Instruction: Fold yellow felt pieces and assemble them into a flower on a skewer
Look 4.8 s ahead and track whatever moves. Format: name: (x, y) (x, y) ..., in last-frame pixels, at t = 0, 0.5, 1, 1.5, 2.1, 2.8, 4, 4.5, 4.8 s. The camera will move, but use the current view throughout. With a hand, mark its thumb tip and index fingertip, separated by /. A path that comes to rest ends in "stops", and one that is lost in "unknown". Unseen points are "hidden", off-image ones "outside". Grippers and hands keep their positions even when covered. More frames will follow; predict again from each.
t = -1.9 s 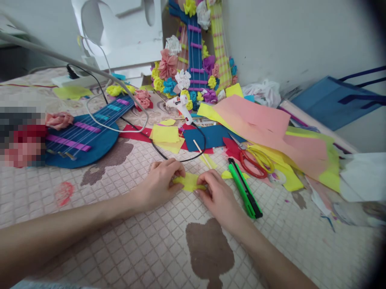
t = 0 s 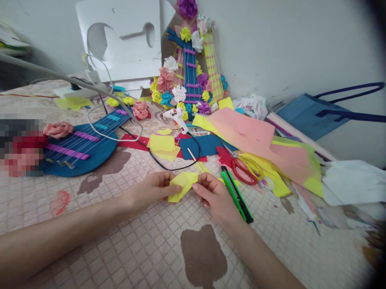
yellow felt piece: (183, 185) (180, 197) (180, 198) (183, 190) (185, 183) (183, 184) (183, 189) stops
left hand: (185, 188)/(180, 187) (184, 186)/(178, 188) (182, 186)/(177, 190) (181, 180)/(175, 184) (177, 181)/(174, 180) (173, 182)/(174, 176) (171, 192)/(173, 191) stops
right hand: (193, 185)/(197, 186) (186, 192)/(188, 189) (187, 197)/(186, 191) (192, 187)/(192, 183) (199, 193)/(198, 181) (198, 189)/(193, 191) (197, 196)/(196, 199) stops

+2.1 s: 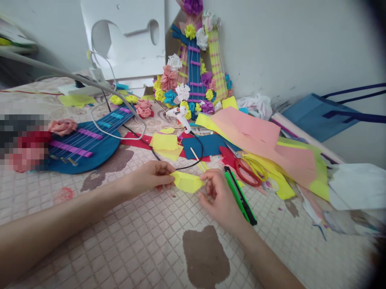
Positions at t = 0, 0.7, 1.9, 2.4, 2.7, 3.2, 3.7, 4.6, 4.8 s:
left hand: (180, 180)/(176, 179) (176, 181)/(176, 175) (173, 191)/(175, 190) (172, 190)/(174, 189) (173, 190)/(176, 190) (173, 190)/(176, 191) (174, 188)/(175, 192) stops
right hand: (202, 193)/(201, 181) (201, 189)/(195, 191) (199, 196)/(198, 199) stops

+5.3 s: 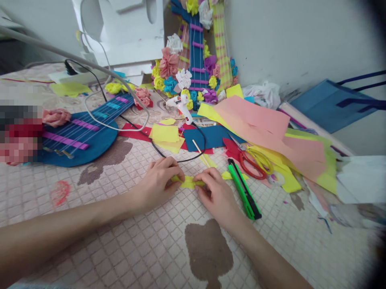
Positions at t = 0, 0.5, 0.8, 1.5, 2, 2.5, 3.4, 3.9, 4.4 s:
left hand: (176, 181)/(183, 183) (181, 184)/(182, 181) (178, 185)/(176, 183) (175, 181)/(179, 181) (176, 181)/(184, 182) (180, 187)/(181, 183) (175, 174)/(176, 178) (174, 172)/(177, 175) (184, 181)/(182, 170)

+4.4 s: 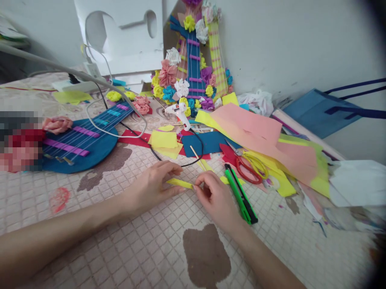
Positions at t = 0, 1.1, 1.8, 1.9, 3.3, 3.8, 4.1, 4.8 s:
yellow felt piece: (181, 184) (188, 182) (187, 186) (188, 185) (192, 175) (238, 176) (236, 175) (223, 181)
green and black utility knife: (241, 194) (241, 194) (241, 194) (241, 194) (243, 197) (237, 192) (256, 189) (241, 195)
left hand: (182, 187)/(181, 175) (183, 180)/(185, 185) (181, 181)/(178, 184) (181, 180)/(177, 185) (181, 173)/(177, 178) (225, 176)/(229, 174) (221, 176)/(225, 173) (205, 174)/(211, 172)
right hand: (199, 187)/(197, 190) (194, 188)/(195, 194) (196, 189)/(197, 190) (195, 192)/(195, 183) (234, 178)/(233, 176) (236, 190)/(239, 182) (252, 186)/(261, 175) (242, 185)/(247, 177)

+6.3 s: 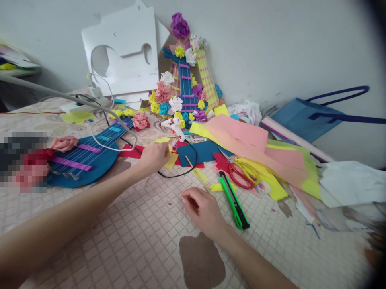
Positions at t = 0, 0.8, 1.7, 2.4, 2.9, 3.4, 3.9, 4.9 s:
yellow felt piece: (165, 146) (176, 200) (183, 195) (184, 193) stops
left hand: (166, 153)/(167, 155) (165, 211)/(167, 216) (174, 204)/(177, 205) (177, 202)/(178, 204) (176, 198)/(177, 202) stops
right hand: (187, 200)/(183, 202) (192, 207)/(184, 209) (195, 207)/(191, 210) (192, 205)/(190, 207) (191, 204)/(190, 205) stops

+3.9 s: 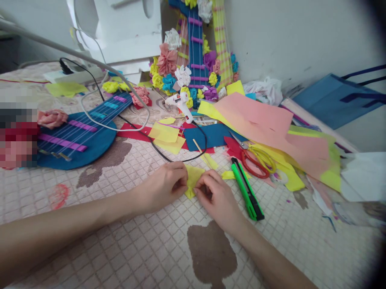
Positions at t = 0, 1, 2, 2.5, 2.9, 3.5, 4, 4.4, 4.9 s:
left hand: (181, 184)/(182, 189) (182, 185)/(182, 190) (185, 190)/(186, 191) (186, 203)/(186, 189) (182, 187)/(185, 189) (189, 190)/(192, 196) (190, 189)/(192, 191) (187, 187)/(192, 189) (187, 182)/(190, 185)
right hand: (199, 190)/(199, 192) (199, 190)/(198, 193) (198, 192)/(195, 192) (196, 201)/(196, 193) (192, 194)/(195, 191) (193, 195)/(196, 192) (207, 188)/(200, 187) (202, 190)/(199, 188) (199, 188)/(197, 188)

